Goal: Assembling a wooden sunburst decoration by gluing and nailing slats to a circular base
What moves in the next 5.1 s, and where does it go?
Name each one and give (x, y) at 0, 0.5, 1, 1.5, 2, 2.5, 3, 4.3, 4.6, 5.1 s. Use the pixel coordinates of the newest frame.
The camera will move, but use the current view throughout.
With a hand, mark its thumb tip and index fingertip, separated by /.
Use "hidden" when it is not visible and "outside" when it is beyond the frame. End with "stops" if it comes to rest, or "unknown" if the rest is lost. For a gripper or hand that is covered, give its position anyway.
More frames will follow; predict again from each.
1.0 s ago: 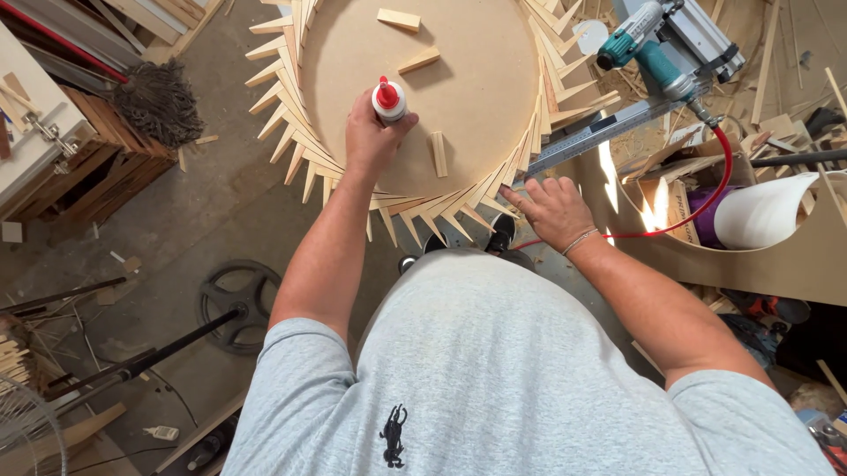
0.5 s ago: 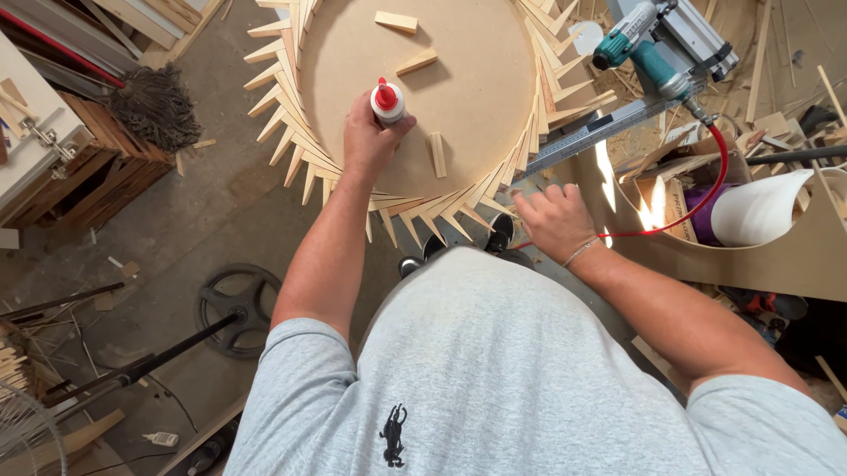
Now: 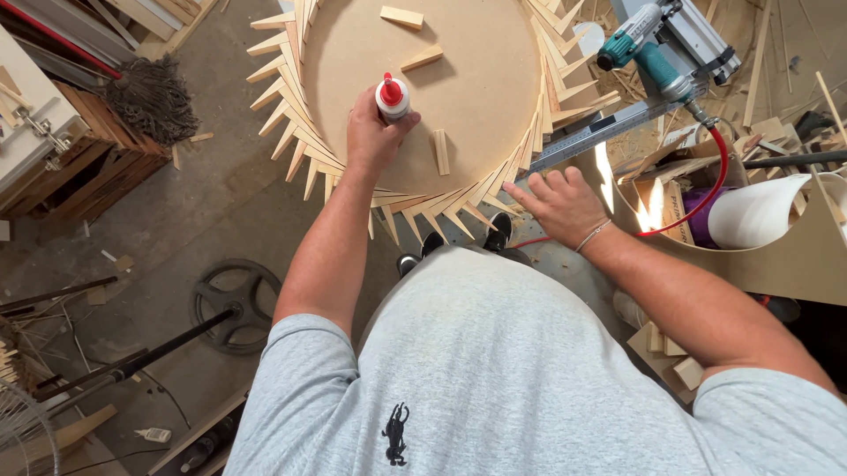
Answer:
right hand: (537, 194)/(507, 182) (550, 194)/(530, 172) (544, 189)/(519, 171) (562, 189)/(541, 172) (550, 177)/(531, 153) (571, 190)/(560, 161) (556, 163)/(543, 136) (536, 178)/(546, 143) (528, 171)/(534, 139) (554, 184)/(556, 150)

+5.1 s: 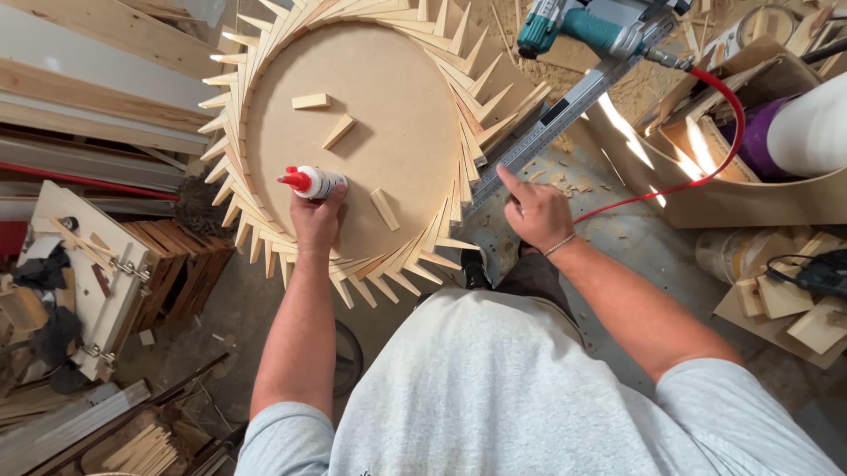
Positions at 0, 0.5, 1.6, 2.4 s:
right hand: (512, 200)/(497, 169) (518, 219)/(497, 186) (489, 216)/(477, 202) (525, 222)/(497, 211)

